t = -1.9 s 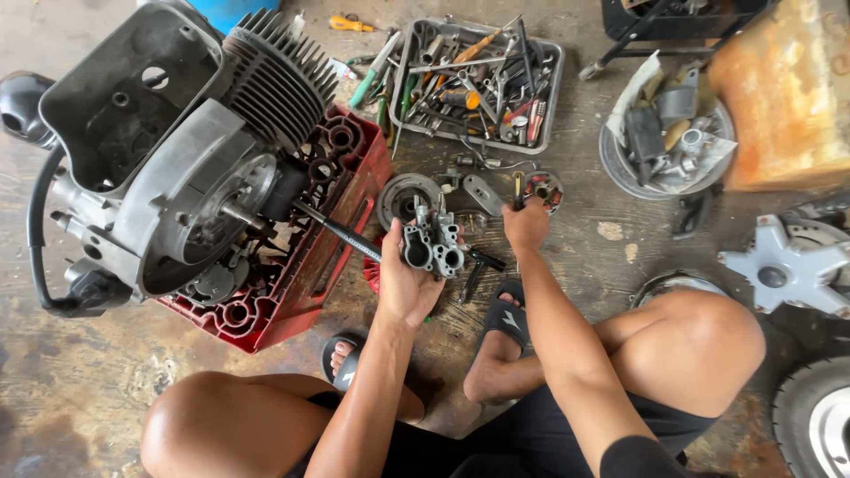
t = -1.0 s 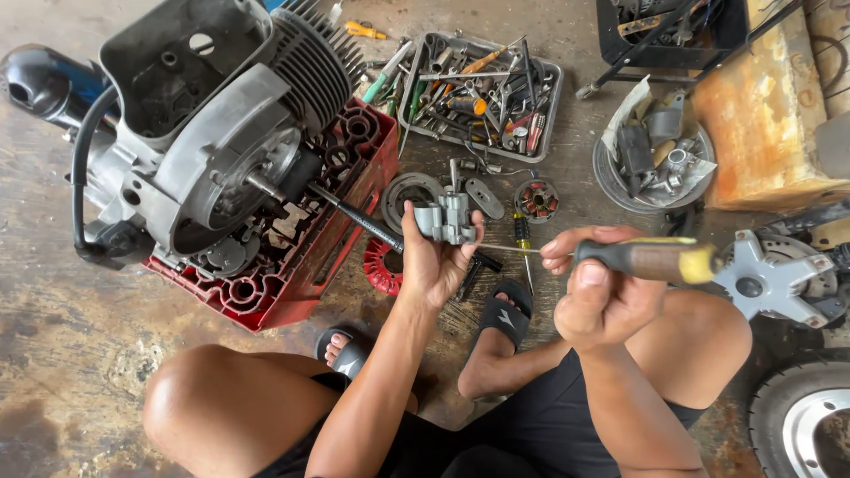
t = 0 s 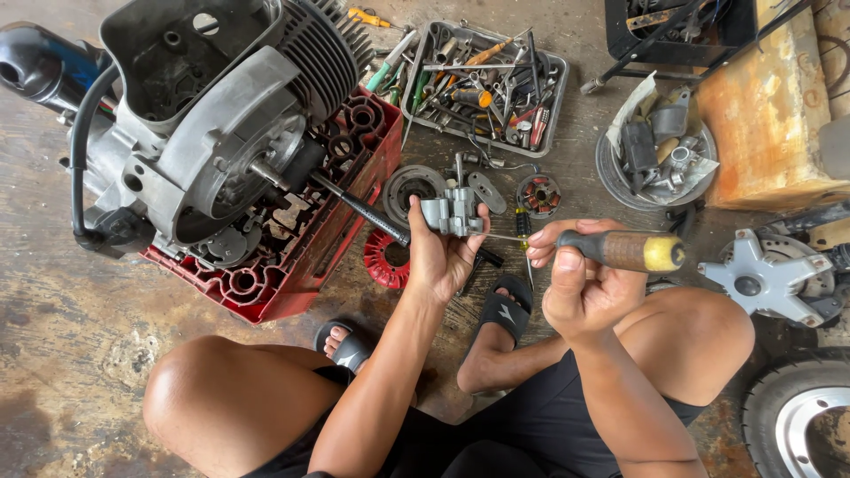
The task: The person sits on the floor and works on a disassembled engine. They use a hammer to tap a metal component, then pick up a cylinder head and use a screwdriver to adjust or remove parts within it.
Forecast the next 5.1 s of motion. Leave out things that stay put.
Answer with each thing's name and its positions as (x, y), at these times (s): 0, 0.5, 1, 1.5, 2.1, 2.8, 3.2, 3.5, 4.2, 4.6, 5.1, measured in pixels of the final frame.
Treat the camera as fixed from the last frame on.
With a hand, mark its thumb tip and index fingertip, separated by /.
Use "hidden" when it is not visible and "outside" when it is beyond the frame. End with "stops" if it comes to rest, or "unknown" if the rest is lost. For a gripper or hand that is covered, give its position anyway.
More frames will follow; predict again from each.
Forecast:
long screwdriver with brown handle and yellow cap: (591, 246) (569, 247) (563, 247) (549, 243) (546, 233) (555, 224) (551, 229) (543, 228) (552, 233) (548, 234) (554, 225)
right hand: (564, 246)/(575, 231) (538, 250)/(553, 234) (531, 250)/(548, 235) (518, 249)/(536, 223) (524, 241)/(547, 219) (541, 232)/(532, 215) (531, 232)/(534, 215) (520, 241)/(541, 208) (521, 239)/(544, 222) (510, 250)/(544, 216) (527, 241)/(528, 215)

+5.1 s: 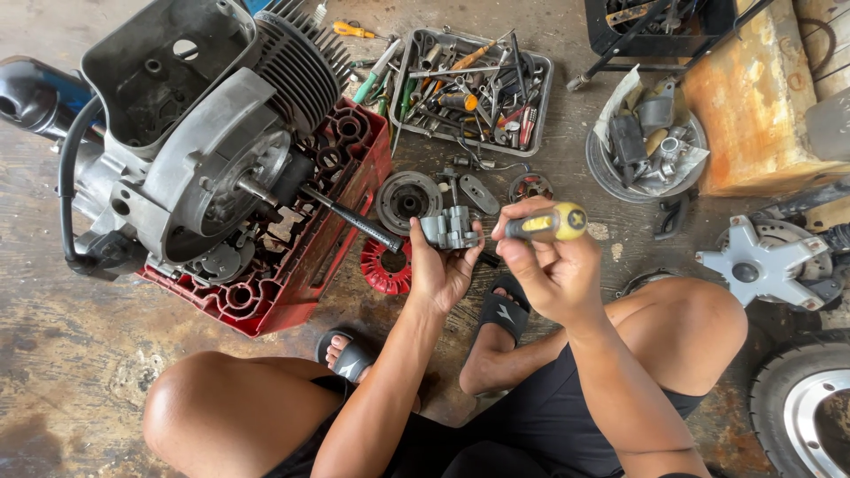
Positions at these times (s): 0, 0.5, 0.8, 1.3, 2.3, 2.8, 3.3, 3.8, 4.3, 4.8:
long screwdriver with brown handle and yellow cap: (531, 227) (526, 227) (528, 220) (532, 223) (532, 225) (526, 218) (534, 221) (544, 217) (544, 216) (534, 215)
right hand: (506, 244)/(506, 218) (499, 244)/(512, 208) (518, 228)/(509, 213) (521, 230)/(514, 217) (489, 229)/(500, 237) (492, 232)/(518, 189) (502, 232)/(509, 209) (513, 228)/(520, 207) (514, 226)/(522, 204) (513, 224)/(515, 203)

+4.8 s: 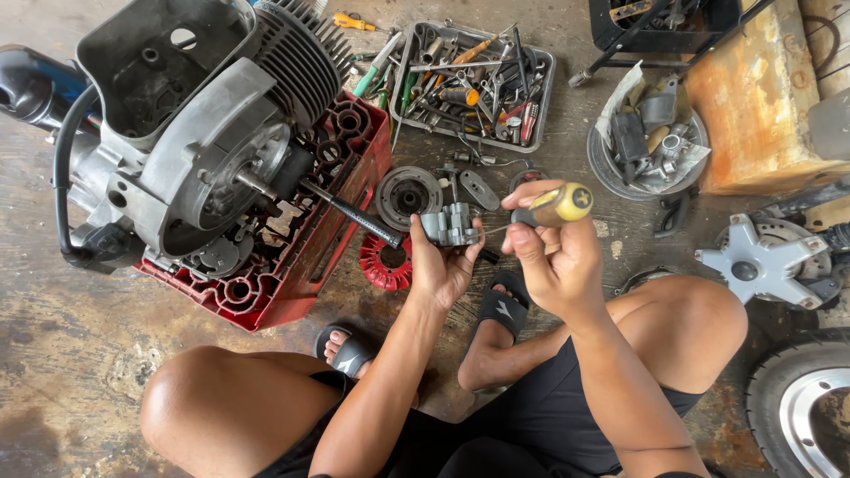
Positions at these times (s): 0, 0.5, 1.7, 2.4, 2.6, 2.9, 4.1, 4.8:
long screwdriver with brown handle and yellow cap: (538, 212) (537, 215) (525, 235) (546, 225) (560, 229) (522, 225) (475, 247) (473, 246)
right hand: (516, 221)/(518, 200) (525, 226)/(516, 204) (495, 250)/(515, 215) (537, 234)/(521, 213) (549, 239)/(531, 215) (501, 224)/(500, 220) (466, 237)/(463, 233) (460, 247)/(460, 228)

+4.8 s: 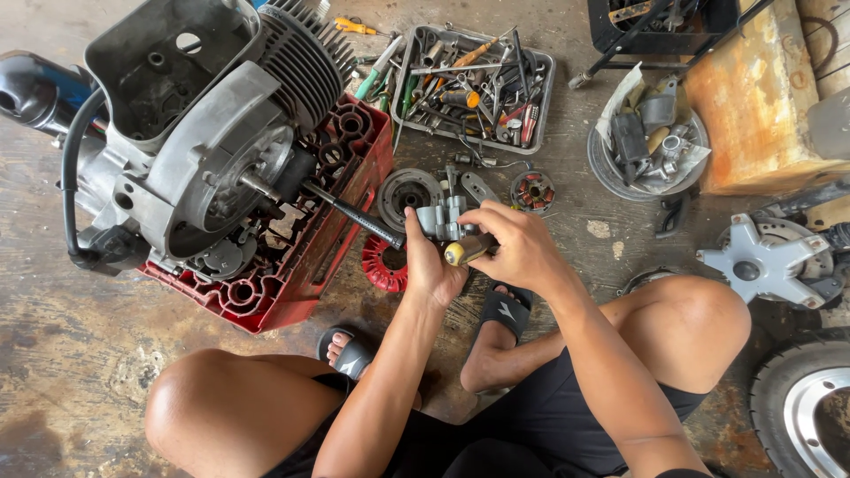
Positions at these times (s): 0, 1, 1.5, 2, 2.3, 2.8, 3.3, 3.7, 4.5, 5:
grey metal carburetor body: (442, 219) (438, 214) (429, 214) (442, 224) (441, 227) (454, 231) stops
long screwdriver with brown handle and yellow cap: (474, 246) (525, 189) (470, 206) (504, 154) (561, 116) (608, 214) (552, 224) (551, 220) (557, 212) (559, 211)
left hand: (402, 199)/(444, 207) (394, 198)/(437, 207) (389, 192)/(439, 202) (406, 194)/(452, 200) (411, 208)/(447, 203) stops
right hand: (461, 247)/(460, 228) (498, 198)/(496, 184) (466, 214)/(480, 220) (487, 156)/(489, 171) (539, 114)/(528, 109) (593, 215)/(574, 206) (528, 226)/(529, 217) (514, 220)/(526, 210) (519, 213)/(534, 202) (519, 209)/(538, 201)

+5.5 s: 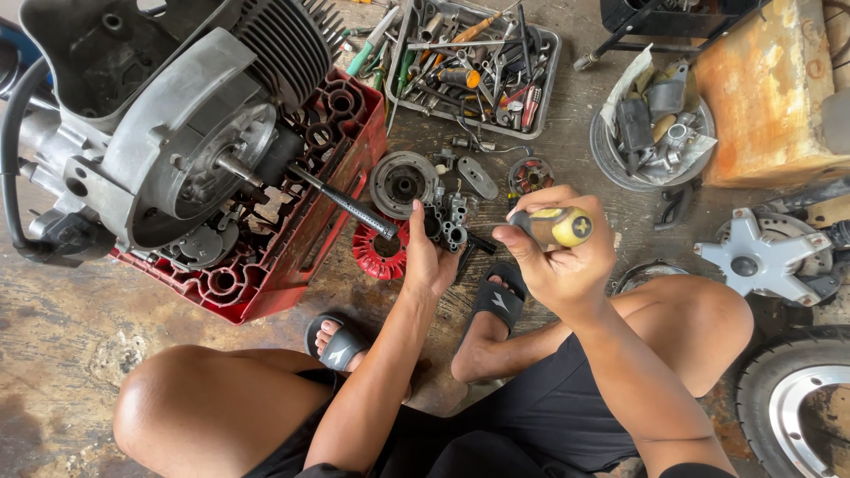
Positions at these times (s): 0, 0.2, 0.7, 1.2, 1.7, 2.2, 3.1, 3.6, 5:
long screwdriver with brown handle and yellow cap: (537, 224) (530, 230) (525, 219) (519, 227) (529, 209) (526, 204) (522, 207) (520, 210) (521, 217)
right hand: (503, 224)/(532, 213) (491, 234)/(518, 219) (509, 231)/(506, 201) (494, 246)/(515, 203) (510, 222)/(516, 199) (512, 215)/(509, 197) (497, 226)/(513, 193) (498, 227)/(516, 196) (506, 230)/(516, 209)

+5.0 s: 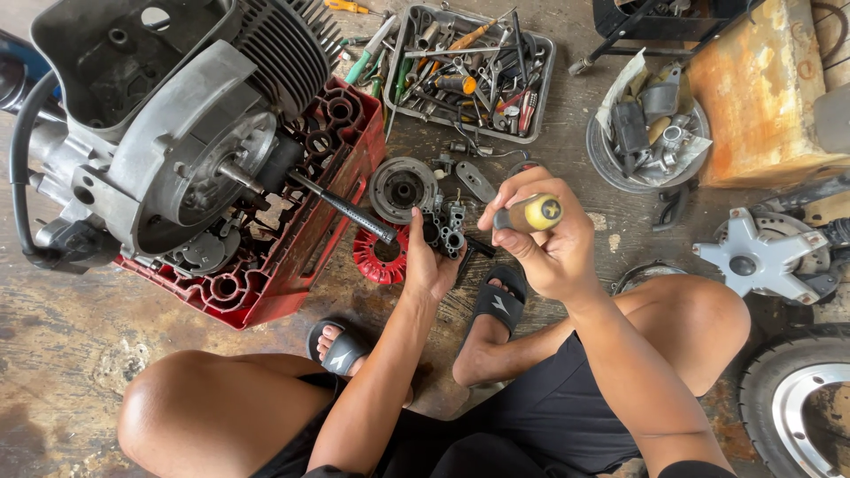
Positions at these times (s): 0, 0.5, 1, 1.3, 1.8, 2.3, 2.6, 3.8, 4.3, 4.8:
long screwdriver with brown handle and yellow cap: (515, 218) (519, 204) (527, 207) (530, 205) (533, 200) (533, 195) (534, 193) (538, 189) stops
right hand: (501, 230)/(511, 209) (499, 218)/(516, 196) (509, 218)/(520, 199) (500, 223)/(519, 192) (514, 213)/(515, 196) (520, 206)/(507, 187) (516, 208)/(518, 182) (528, 196)/(513, 182) (531, 196)/(519, 185) (499, 198)/(513, 197)

